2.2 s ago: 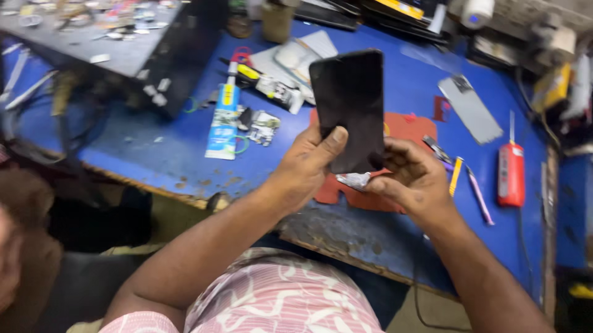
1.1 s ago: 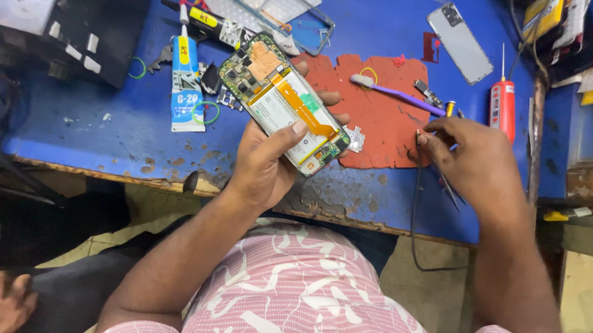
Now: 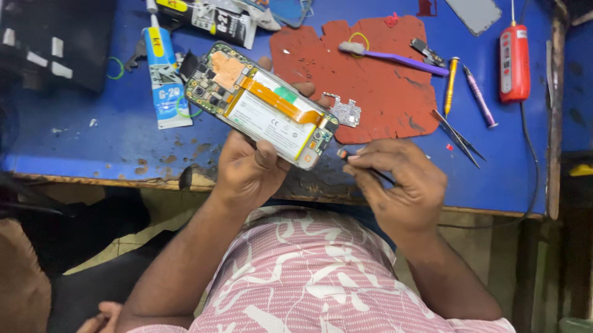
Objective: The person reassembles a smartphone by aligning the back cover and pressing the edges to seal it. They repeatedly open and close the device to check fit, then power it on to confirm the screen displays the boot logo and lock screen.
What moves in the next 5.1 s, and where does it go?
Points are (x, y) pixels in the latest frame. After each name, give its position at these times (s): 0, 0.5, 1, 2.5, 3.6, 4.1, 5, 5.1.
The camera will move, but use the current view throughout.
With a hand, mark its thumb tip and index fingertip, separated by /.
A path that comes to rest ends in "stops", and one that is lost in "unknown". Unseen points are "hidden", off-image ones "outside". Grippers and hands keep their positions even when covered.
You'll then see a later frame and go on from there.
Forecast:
opened smartphone: (261, 105) (268, 109) (275, 120) (296, 132) (306, 157) (307, 155) (312, 140) (313, 140)
black charging cable: (385, 178) (377, 181) (379, 190) (345, 212) (346, 226) (343, 226) (348, 230) (349, 230)
left hand: (264, 149)/(265, 62) (281, 149)/(272, 66) (290, 163)/(285, 85) (297, 117)/(299, 99) (311, 154)/(322, 141) (315, 148)/(321, 130) (318, 128)/(320, 116) (319, 128)/(319, 115)
right hand: (348, 166)/(358, 159) (343, 166)/(350, 160) (337, 180)/(351, 170) (347, 168)/(344, 145) (345, 173)/(349, 170) (348, 165)/(354, 162) (356, 155)/(349, 145) (351, 161)/(348, 146)

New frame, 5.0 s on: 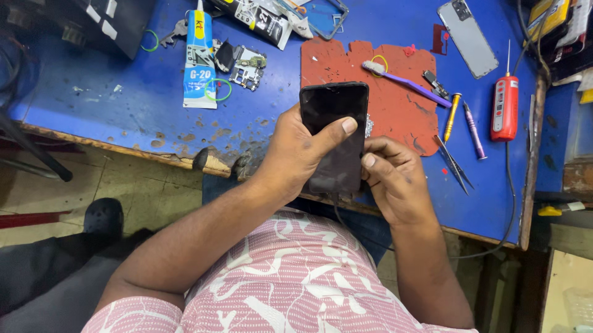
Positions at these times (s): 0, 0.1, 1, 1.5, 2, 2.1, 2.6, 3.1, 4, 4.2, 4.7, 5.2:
opened smartphone: (334, 137) (335, 137) (336, 151) (341, 160) (341, 162) (341, 163) (340, 164) (340, 156) (371, 151) (368, 153) stops
black charging cable: (350, 228) (351, 229) (455, 245) (456, 245) (455, 242) (466, 242) (461, 245) (465, 251) (368, 239) stops
left hand: (350, 124)/(349, 114) (351, 124)/(349, 113) (320, 185)/(319, 83) (325, 199)/(336, 99) (321, 203)/(338, 103) (326, 204)/(342, 103) (321, 203)/(342, 107) (332, 192)/(333, 96) (352, 144)/(356, 79) (345, 143)/(354, 85) (345, 143)/(357, 91) (344, 143)/(356, 85)
right hand: (369, 158)/(362, 149) (363, 163)/(361, 150) (327, 187)/(358, 152) (328, 192)/(343, 145) (323, 194)/(346, 151) (321, 195)/(346, 151) (314, 196)/(345, 151) (329, 188)/(350, 141) (408, 154)/(356, 133) (406, 151)/(353, 131) (404, 150)/(351, 134) (405, 151)/(349, 135)

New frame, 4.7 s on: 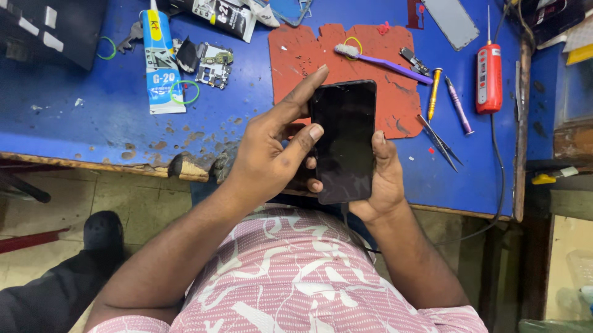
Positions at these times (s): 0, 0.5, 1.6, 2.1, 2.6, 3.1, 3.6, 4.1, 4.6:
opened smartphone: (344, 142) (342, 143) (335, 145) (320, 137) (307, 138) (310, 140) (301, 122) (299, 124) (320, 105)
black charging cable: (350, 231) (351, 231) (352, 228) (457, 232) (436, 226) (444, 226) (457, 211) (452, 217) (365, 202)
left hand: (318, 133)/(323, 76) (318, 133)/(320, 70) (306, 123)/(306, 82) (304, 159)/(277, 52) (309, 167)/(296, 79) (312, 164)/(300, 78) (291, 146)/(275, 63) (292, 148)/(273, 69) (311, 147)/(277, 73)
right hand: (382, 133)/(328, 121) (383, 134)/(325, 123) (381, 160)/(315, 140) (327, 185)/(343, 137) (315, 179)/(333, 141) (308, 182)/(314, 128) (370, 158)/(369, 144) (338, 182)/(359, 155) (354, 152)/(358, 135)

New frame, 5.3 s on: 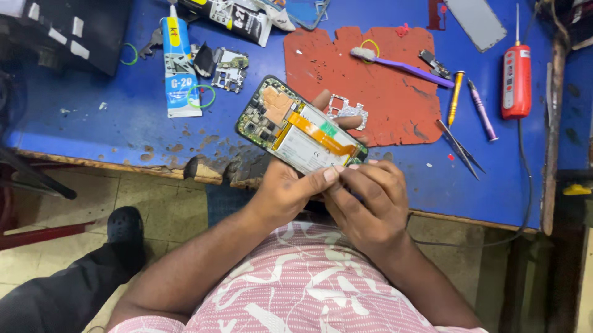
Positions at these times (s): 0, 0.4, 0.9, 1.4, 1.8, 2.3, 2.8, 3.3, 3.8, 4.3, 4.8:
opened smartphone: (301, 132) (297, 130) (297, 131) (299, 131) (300, 131) (273, 111) (287, 122) (282, 121) (282, 123) (305, 117) (341, 104)
black charging cable: (440, 243) (371, 190) (371, 188) (372, 189) (372, 189) (382, 186) (376, 182) (369, 185) (363, 186) (459, 254) (367, 207)
left hand: (335, 171)/(323, 94) (330, 166)/(326, 92) (330, 164)/(326, 95) (330, 164)/(325, 95) (330, 161)/(328, 100) (303, 143)/(295, 78) (307, 135)/(309, 87) (312, 145)/(310, 91) (310, 148)/(313, 94) (346, 163)/(325, 109) (324, 147)/(319, 104)
right hand: (327, 189)/(334, 184) (353, 188)/(373, 173) (350, 181)/(366, 170) (350, 179)/(366, 170) (349, 180)/(365, 171) (361, 181)/(374, 173) (354, 178)/(360, 176) (350, 174)/(355, 178) (346, 175)/(349, 179) (343, 161)/(350, 142) (362, 157)/(363, 139)

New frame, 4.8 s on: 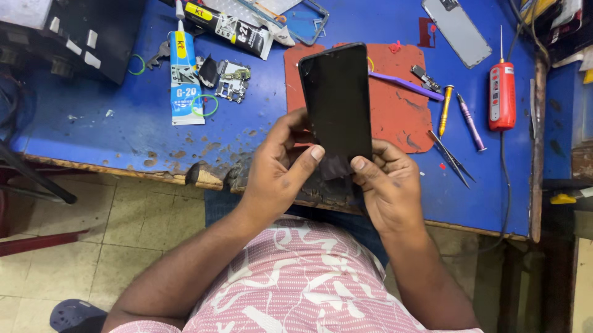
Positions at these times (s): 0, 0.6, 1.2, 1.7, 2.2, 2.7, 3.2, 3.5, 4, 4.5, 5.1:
opened smartphone: (336, 111) (400, 49) (389, 39) (386, 43) (380, 35) (381, 36) (387, 42) (396, 65) (388, 78) (381, 79) (379, 83)
black charging cable: (361, 208) (384, 225) (383, 196) (382, 186) (385, 177) (384, 179) (394, 179) (437, 193) (441, 185) (442, 185) (445, 183)
left hand: (321, 150)/(316, 111) (375, 93)/(381, 69) (369, 80)/(378, 53) (369, 83)/(377, 55) (369, 74)/(375, 48) (365, 76)/(371, 50) (366, 69)/(370, 28) (351, 72)/(366, 24) (356, 71)/(359, 46) (354, 89)/(363, 49) (362, 79)/(359, 47)
right hand: (356, 161)/(357, 144) (413, 109)/(408, 81) (400, 86)/(396, 69) (401, 90)/(394, 75) (396, 100)/(391, 71) (389, 104)/(389, 77) (396, 98)/(413, 83) (414, 99)/(430, 76) (416, 104)/(428, 87) (404, 112)/(426, 78) (424, 84)/(452, 74)

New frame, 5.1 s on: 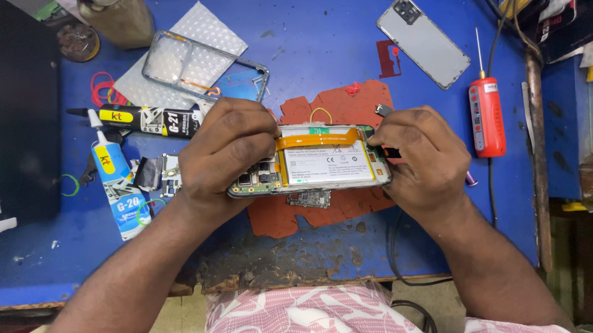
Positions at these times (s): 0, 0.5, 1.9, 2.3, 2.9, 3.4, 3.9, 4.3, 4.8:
opened smartphone: (310, 159) (312, 148) (310, 138) stops
left hand: (289, 162)/(273, 142) (262, 151)/(263, 134) (282, 139)/(271, 135) (282, 143)/(273, 136) stops
right hand: (361, 142)/(380, 135) (360, 152)/(368, 136) (343, 156)/(356, 144) stops

